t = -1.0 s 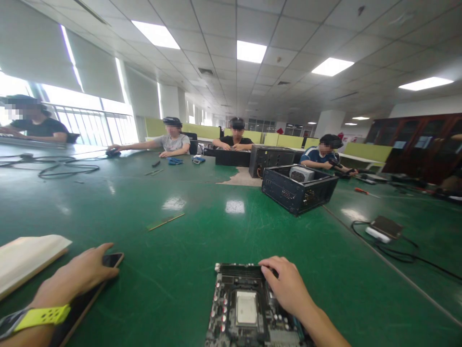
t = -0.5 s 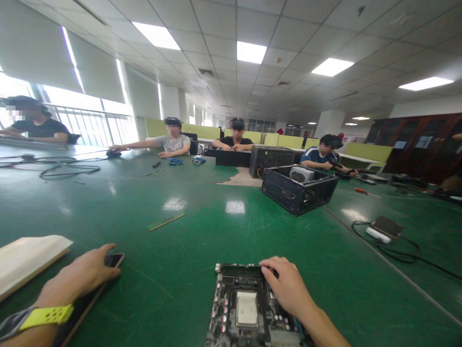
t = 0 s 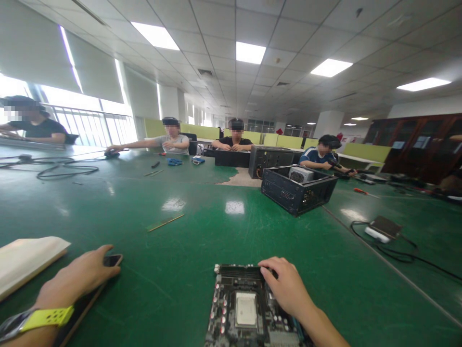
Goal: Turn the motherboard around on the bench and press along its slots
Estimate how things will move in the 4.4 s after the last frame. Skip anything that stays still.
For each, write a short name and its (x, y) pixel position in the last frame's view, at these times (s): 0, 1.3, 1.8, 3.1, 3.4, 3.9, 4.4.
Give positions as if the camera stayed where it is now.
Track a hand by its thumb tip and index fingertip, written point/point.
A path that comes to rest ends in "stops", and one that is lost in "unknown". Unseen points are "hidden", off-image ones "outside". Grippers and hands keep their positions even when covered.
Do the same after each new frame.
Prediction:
right hand: (264, 269)/(257, 269) (264, 268)/(258, 269) (264, 268)/(257, 269) (273, 244)/(280, 228) (289, 215)/(298, 206) (297, 197)/(307, 187) (299, 199)/(307, 190)

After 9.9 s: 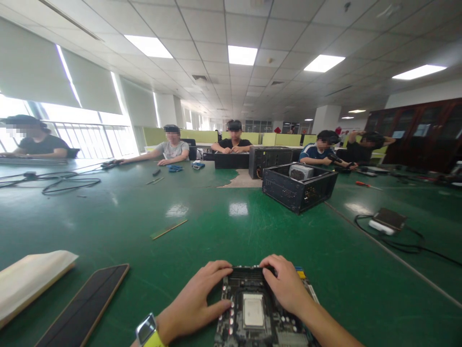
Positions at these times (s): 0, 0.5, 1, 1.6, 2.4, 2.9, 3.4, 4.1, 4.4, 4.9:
right hand: (266, 269)/(260, 271) (267, 270)/(262, 272) (267, 270)/(262, 270) (269, 270)/(264, 273) (267, 269)/(262, 271) (266, 271)/(261, 269) (279, 232)/(283, 218) unknown

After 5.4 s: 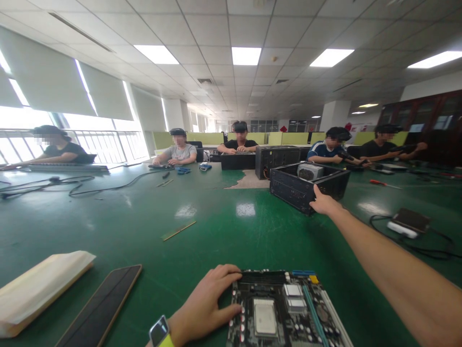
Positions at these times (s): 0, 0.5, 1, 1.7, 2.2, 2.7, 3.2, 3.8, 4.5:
left hand: (240, 311)/(246, 280) (241, 310)/(246, 280) (241, 311)/(245, 281) (241, 311)/(247, 281) (243, 310)/(247, 281) (243, 311)/(248, 282) (242, 310)/(248, 281) (241, 307)/(245, 269) (240, 307)/(246, 281)
right hand: (310, 201)/(316, 185) (301, 203)/(304, 196) (269, 273)/(268, 275) (277, 276)/(267, 276) (276, 276)/(269, 277) (279, 285)/(270, 273) (277, 283)/(270, 274) (277, 284)/(270, 275) (275, 278)/(270, 269)

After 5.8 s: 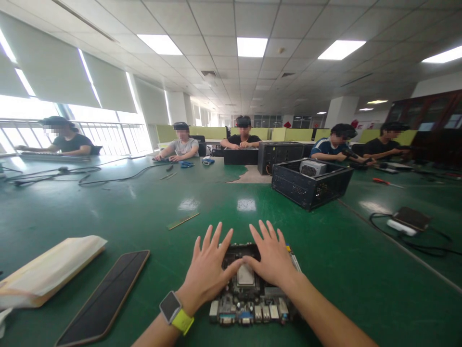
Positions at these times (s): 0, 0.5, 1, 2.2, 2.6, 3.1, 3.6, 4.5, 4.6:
left hand: (240, 262)/(235, 231) (228, 259)/(232, 251) (228, 258)/(232, 250) (228, 258)/(232, 250) (228, 260)/(232, 250) stops
right hand: (244, 258)/(248, 227) (258, 245)/(254, 245) (259, 247)/(255, 244) (261, 245)/(256, 245) stops

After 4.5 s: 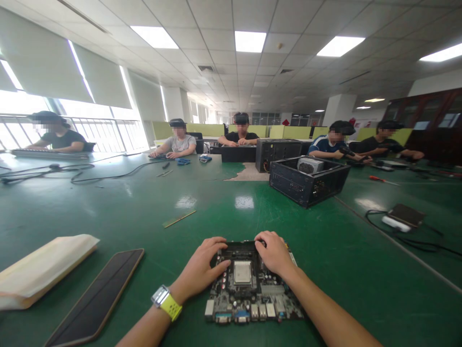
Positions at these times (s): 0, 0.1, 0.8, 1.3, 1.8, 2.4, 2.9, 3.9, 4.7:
black computer motherboard: (251, 279) (251, 278) (251, 278) (251, 279) (259, 277) (334, 233) (333, 231) (268, 290) (267, 291)
left hand: (227, 261)/(229, 249) (227, 260)/(229, 249) (227, 261)/(229, 248) (225, 258)/(225, 252) (210, 240)/(207, 245) (210, 243)/(207, 247) (214, 245)/(212, 247) (230, 273)/(239, 257) (230, 274)/(238, 259)
right hand: (258, 242)/(254, 244) (258, 241)/(254, 244) (258, 242)/(254, 244) (257, 241)/(254, 239) (193, 334)/(201, 300) (300, 233)/(297, 229) (302, 235)/(307, 240) (263, 253)/(258, 253) (263, 252)/(257, 250)

